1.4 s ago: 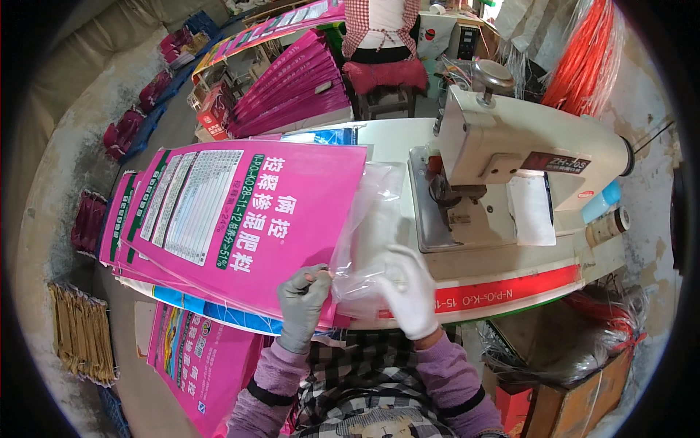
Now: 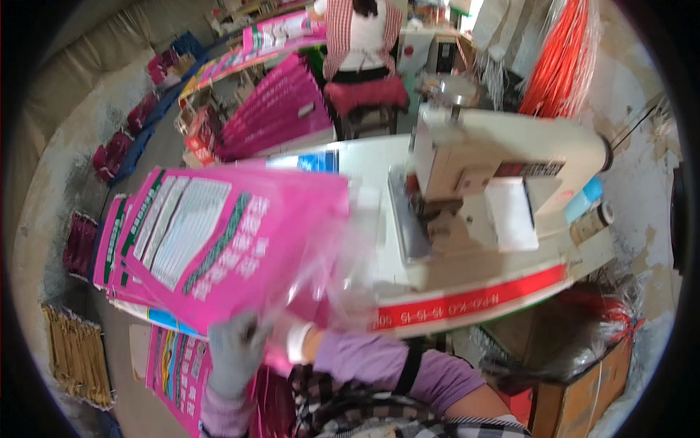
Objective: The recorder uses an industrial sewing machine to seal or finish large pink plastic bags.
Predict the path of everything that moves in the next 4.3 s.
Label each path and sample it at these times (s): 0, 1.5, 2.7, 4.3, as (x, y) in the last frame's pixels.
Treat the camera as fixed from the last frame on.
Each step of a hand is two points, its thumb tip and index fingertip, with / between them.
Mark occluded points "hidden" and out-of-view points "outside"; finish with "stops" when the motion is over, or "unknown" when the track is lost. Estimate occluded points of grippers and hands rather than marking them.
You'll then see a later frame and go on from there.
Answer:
pink fertilizer bag with clear liner: (232, 241) (241, 259) (332, 213) (346, 203)
left hand: (272, 328)/(255, 325) (241, 158)/(246, 145) (370, 330)/(369, 328) (359, 312)/(355, 305)
right hand: (277, 343)/(278, 335) (322, 317)/(317, 302) (376, 303)/(367, 286) (403, 255)/(411, 231)

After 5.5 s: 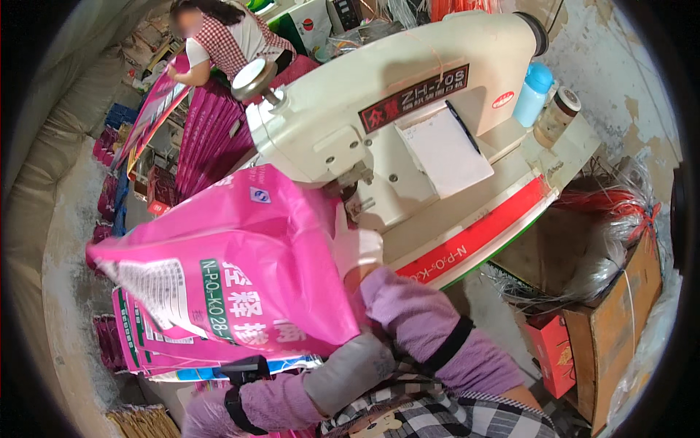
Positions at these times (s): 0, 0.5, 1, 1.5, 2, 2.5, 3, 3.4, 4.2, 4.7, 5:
pink fertilizer bag with clear liner: (235, 268) (199, 227) (201, 282) (214, 301) (230, 290) (191, 243) (182, 323) (148, 416) (205, 417) stops
pink fertilizer bag with clear liner: (191, 348) (191, 348) (191, 348) (191, 348) (191, 348) (191, 348) (191, 348) (191, 348) (191, 348) (171, 308) (180, 305)
left hand: (350, 349)/(356, 340) (76, 272)/(73, 260) (314, 242)/(322, 216) (348, 254)/(330, 210) (276, 365)/(261, 333) (174, 331)/(166, 312) (271, 382)/(271, 377) outside (312, 331)/(286, 313) (304, 311)/(297, 306) (301, 316)/(301, 306)
right hand: (343, 239)/(344, 205) (305, 299)/(307, 280) (342, 359)/(344, 356) (365, 342)/(377, 352) (378, 324)/(390, 322) (277, 287)/(284, 284) (266, 256)/(250, 236) (218, 352)/(206, 354) (323, 401)/(320, 399) (296, 286)/(304, 294) (297, 302)/(305, 308)

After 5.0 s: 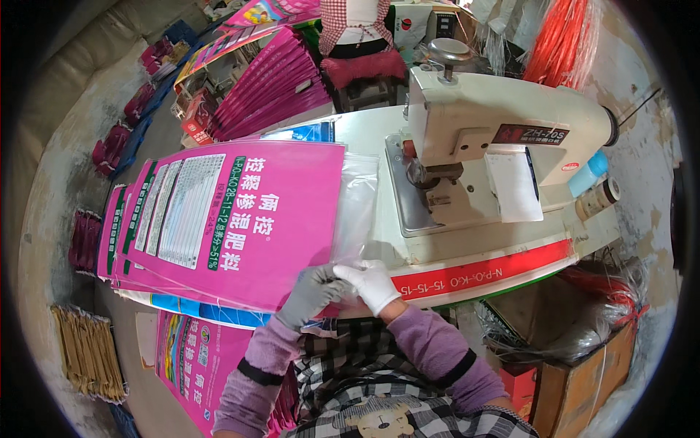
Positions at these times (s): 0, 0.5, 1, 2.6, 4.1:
pink fertilizer bag with clear liner: (235, 217) (230, 218) (224, 218) (304, 214) (347, 206)
left hand: (338, 282)/(342, 272) (306, 261)/(308, 248) (305, 269)/(306, 278) (347, 154)/(352, 151) (409, 298)/(417, 294)
right hand: (340, 266)/(342, 275) (310, 275)/(321, 268) (300, 310)/(293, 294) (392, 300)/(392, 283) (385, 283)/(382, 265)

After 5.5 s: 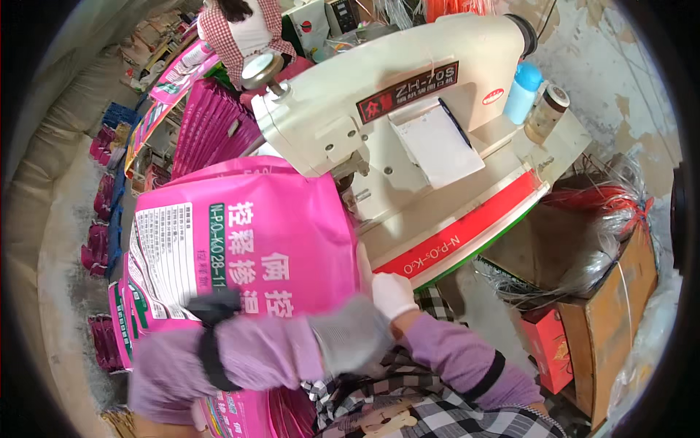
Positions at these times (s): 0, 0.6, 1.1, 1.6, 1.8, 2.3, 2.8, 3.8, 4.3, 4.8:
pink fertilizer bag with clear liner: (241, 252) (242, 246) (250, 285) (220, 207) (199, 268) (196, 301) (188, 331) (240, 408) (238, 415) (242, 415)
left hand: (362, 337)/(344, 324) (172, 312)/(144, 261) (186, 383)/(184, 365) (182, 309)/(179, 293) (168, 339)/(160, 336) (201, 355)/(217, 355) (227, 394)/(234, 388) outside outside outside
right hand: (368, 283)/(363, 245) (343, 256)/(352, 220) (381, 312)/(366, 298) (304, 243)/(304, 243) (295, 334)/(292, 324) (270, 316)/(269, 302) (242, 300)/(228, 276) (285, 361)/(269, 355) (302, 418)/(293, 418) (300, 399)/(291, 398)

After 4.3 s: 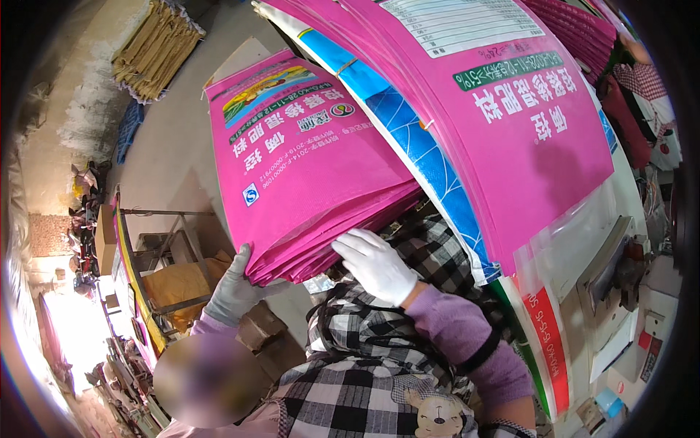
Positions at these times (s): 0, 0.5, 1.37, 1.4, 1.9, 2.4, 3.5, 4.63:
pink fertilizer bag with clear liner: (297, 153) (295, 154) (337, 137) (316, 147) (299, 157) (304, 151) (298, 159) (292, 144)
left hand: (242, 244)/(272, 239) (259, 254)/(269, 252) (270, 247)/(289, 249) (264, 252)/(282, 253) (254, 246)/(282, 243) (273, 252)/(284, 249) (266, 250)/(280, 248) (291, 265)/(295, 265)
right hand: (347, 260)/(340, 244) (375, 245)/(369, 229) (382, 194)/(383, 184) (377, 190)/(378, 181) (352, 220)/(359, 219) (351, 240)/(350, 236) (395, 212)/(389, 212) (385, 212)/(383, 207)

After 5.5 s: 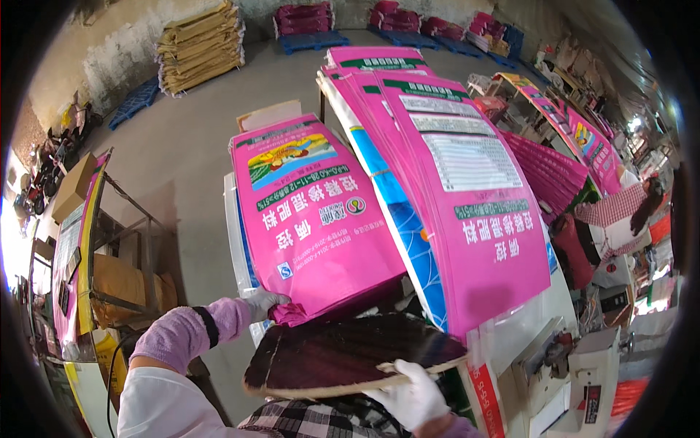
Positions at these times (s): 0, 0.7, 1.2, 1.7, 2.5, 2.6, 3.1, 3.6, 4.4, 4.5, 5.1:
pink fertilizer bag with clear liner: (312, 214) (303, 176) stops
pink fertilizer bag with clear liner: (476, 197) (476, 197) (476, 197) (485, 204) (479, 206) (480, 208) (481, 209) (483, 207) (478, 212) (477, 213) (457, 210)
dark plywood board with lettering: (352, 356) (330, 276) (429, 292) stops
left hand: (291, 301)/(289, 292) (274, 308)/(280, 303) (465, 346)/(478, 328) (494, 337)/(499, 334) (488, 322)/(496, 319) (490, 322)/(497, 320) (500, 321)/(505, 319) (511, 276)/(512, 277) (491, 304)/(477, 307) (483, 316)/(469, 312) (405, 282)/(419, 278)
right hand: (396, 369)/(386, 371) (363, 299)/(354, 303) (389, 371)/(383, 358) (505, 340)/(484, 337) (500, 341)/(502, 337) (506, 338)/(509, 334) (498, 332)/(485, 329) (493, 344)/(493, 347) (472, 328)/(479, 314) (470, 330)/(475, 315) (520, 318)/(527, 319)

